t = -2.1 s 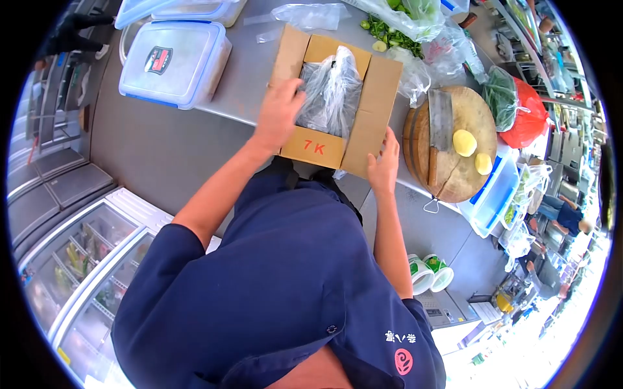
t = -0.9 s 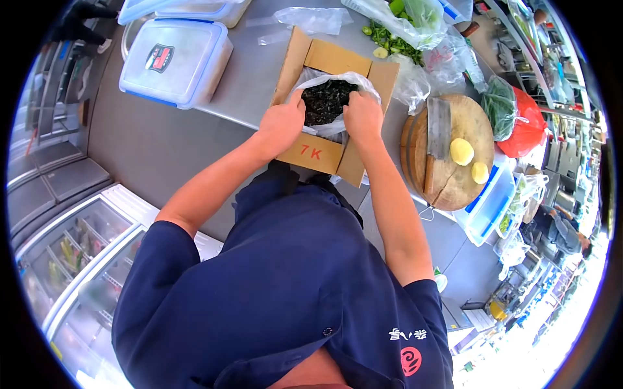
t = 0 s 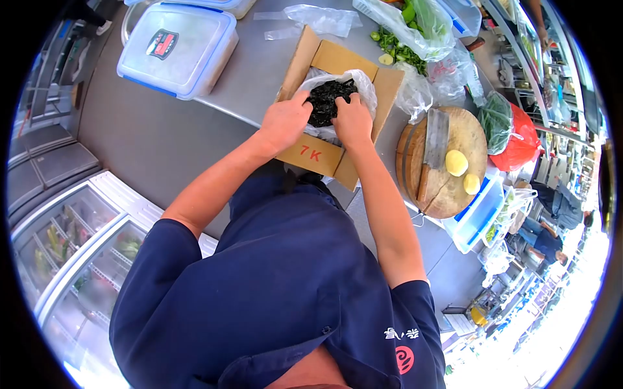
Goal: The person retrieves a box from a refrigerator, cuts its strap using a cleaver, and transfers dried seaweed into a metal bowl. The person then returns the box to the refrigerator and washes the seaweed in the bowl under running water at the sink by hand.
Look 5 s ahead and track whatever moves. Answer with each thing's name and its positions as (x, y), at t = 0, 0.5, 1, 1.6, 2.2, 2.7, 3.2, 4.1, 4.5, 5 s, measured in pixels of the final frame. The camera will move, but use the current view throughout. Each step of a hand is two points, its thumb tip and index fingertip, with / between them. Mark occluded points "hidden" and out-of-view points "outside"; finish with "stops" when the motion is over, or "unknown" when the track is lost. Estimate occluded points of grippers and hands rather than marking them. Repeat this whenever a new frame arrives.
bunch of dark dried seaweed: (330, 101) (328, 102) (323, 101) (329, 102) (356, 100) (349, 95) (329, 104) (349, 108) (400, 113) (425, 99)
left hand: (300, 116)/(304, 109) (295, 134)/(296, 133) (296, 132)/(296, 131) (295, 131)/(299, 129) (300, 130)/(300, 116) (303, 133)/(306, 122) (300, 136)/(301, 134) (303, 144)/(309, 132) (314, 134)/(313, 121) (371, 138)/(367, 125)
right hand: (340, 115)/(342, 101) (346, 108)/(350, 99) (326, 110)/(336, 95) (340, 112)/(339, 101) (391, 96)/(388, 82) (376, 86)/(372, 69) (336, 122)/(347, 116) (371, 116)/(376, 112) (405, 114)/(406, 110) (435, 101)/(430, 94)

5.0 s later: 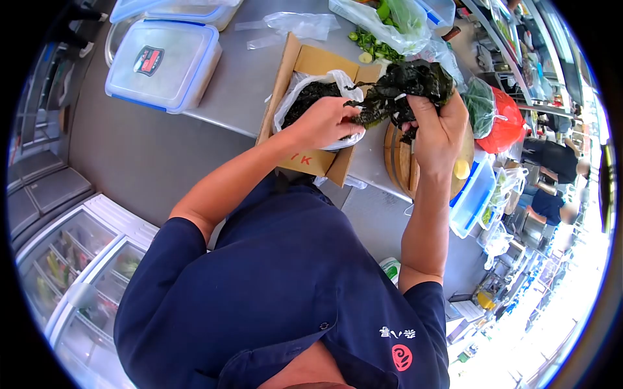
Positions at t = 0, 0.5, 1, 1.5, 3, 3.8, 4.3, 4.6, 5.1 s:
bunch of dark dried seaweed: (404, 91) (356, 95) (390, 86) (382, 88) (337, 104) (360, 102) (416, 79) (439, 74) (491, 63)
left hand: (358, 133)/(352, 121) (343, 101)/(346, 93) (328, 128)/(327, 116) (324, 119)/(321, 112) (332, 109)/(339, 106) (322, 109)/(326, 99) (333, 123)/(333, 119) (327, 113)/(325, 116) (350, 117)/(363, 98)
right hand: (411, 90)/(406, 85) (343, 107)/(351, 91) (401, 88)/(413, 72) (393, 91)/(406, 73) (331, 126)/(345, 99) (370, 108)/(379, 98) (432, 80)/(448, 63) (462, 65)/(480, 51) unknown

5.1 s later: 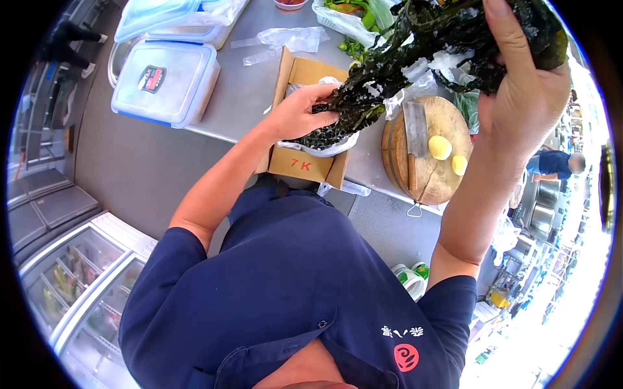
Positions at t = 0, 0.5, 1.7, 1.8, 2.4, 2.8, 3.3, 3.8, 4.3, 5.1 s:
bunch of dark dried seaweed: (450, 44) (403, 65) (379, 69) (379, 72) (336, 114) (355, 113) (336, 125) (355, 117) (319, 121) (305, 128)
left hand: (339, 117)/(350, 99) (325, 116)/(333, 104) (346, 114)/(345, 105) (345, 108)/(342, 116) (327, 113)/(329, 102) (339, 138)/(343, 119) (324, 131)/(325, 119) (328, 134)/(333, 123) (309, 120)/(321, 110) (317, 125)/(311, 112)
right hand: outside (404, 45)/(417, 30) (381, 72)/(382, 55) (388, 71)/(386, 52) (330, 123)/(337, 121) (375, 82)/(372, 94) (332, 141)/(337, 136) (367, 91)/(368, 97) (327, 140)/(335, 117) (320, 106)/(302, 114)

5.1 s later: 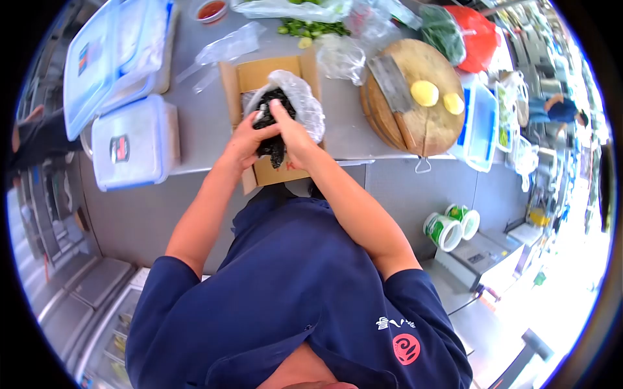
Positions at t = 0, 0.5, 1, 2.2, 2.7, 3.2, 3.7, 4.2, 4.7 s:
bunch of dark dried seaweed: (272, 131) (268, 128) (346, 106) (402, 98) (401, 101) (434, 85) (347, 67) (298, 127) (267, 132)
cleaver with wooden handle: (394, 93) (401, 91) (417, 114) (416, 130) (393, 116) (410, 123) (424, 128) stops
left hand: (280, 124)/(273, 112) (270, 126)/(265, 114) (354, 100)/(337, 87) (409, 107)/(400, 99) (409, 111)/(405, 104) (442, 90)/(443, 85) (355, 70)/(345, 38) (300, 132)/(287, 104) (270, 138)/(260, 118)
right hand: (275, 105)/(264, 118) (406, 129)/(413, 109) (428, 145)/(425, 134) (427, 164)/(429, 155) (408, 148)/(411, 145) (423, 156)/(425, 147) (437, 160)/(438, 144) (373, 110)/(368, 103) (351, 124)/(343, 115)

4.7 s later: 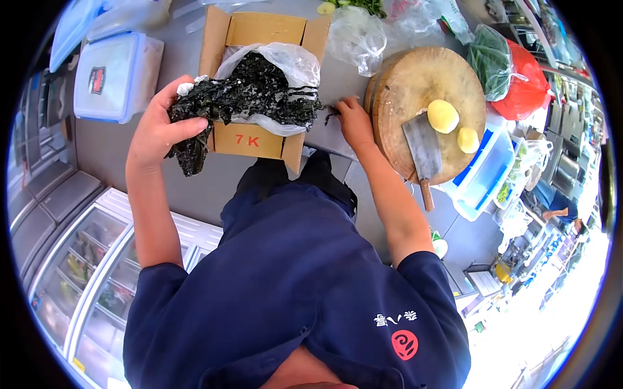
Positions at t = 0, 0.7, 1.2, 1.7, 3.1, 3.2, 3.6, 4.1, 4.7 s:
bunch of dark dried seaweed: (204, 113) (232, 103) (213, 87) (225, 87) (295, 114) (286, 114) (311, 111) (322, 108) (317, 102)
left hand: (204, 123)/(204, 92) (234, 117)/(237, 72) (220, 91)/(219, 61) (212, 87)/(218, 50) (290, 136)/(263, 106) (280, 131)/(255, 102) (311, 126)/(285, 95) (325, 119)/(300, 88) (318, 113)/(291, 87)
right hand: (342, 115)/(337, 102) (263, 107)/(253, 71) (250, 94)/(234, 55) (280, 91)/(281, 71) unknown

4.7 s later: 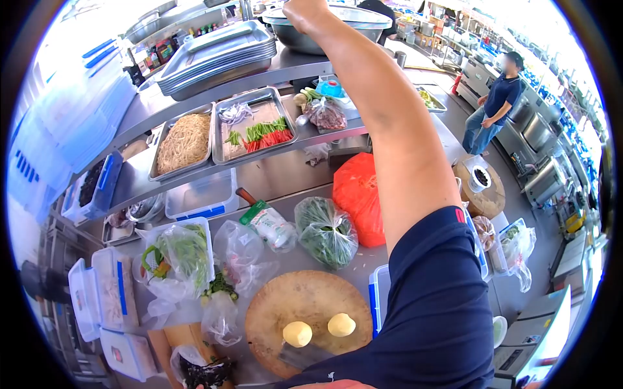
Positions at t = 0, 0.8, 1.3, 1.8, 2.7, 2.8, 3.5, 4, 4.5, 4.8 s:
bunch of dark dried seaweed: (202, 374) (175, 378) outside outside outside outside outside outside outside outside
large stainless steel bowl: (326, 29) (308, 17) hidden outside outside outside outside outside outside outside
left hand: (201, 380)/(189, 371) (171, 382)/(156, 366) outside/(141, 348) outside unknown
right hand: (294, 18)/(296, 18) outside outside outside (210, 379)/(203, 371) (193, 383)/(186, 375) (195, 388)/(193, 383) (206, 384)/(213, 372) outside/(223, 379) outside/(225, 382)

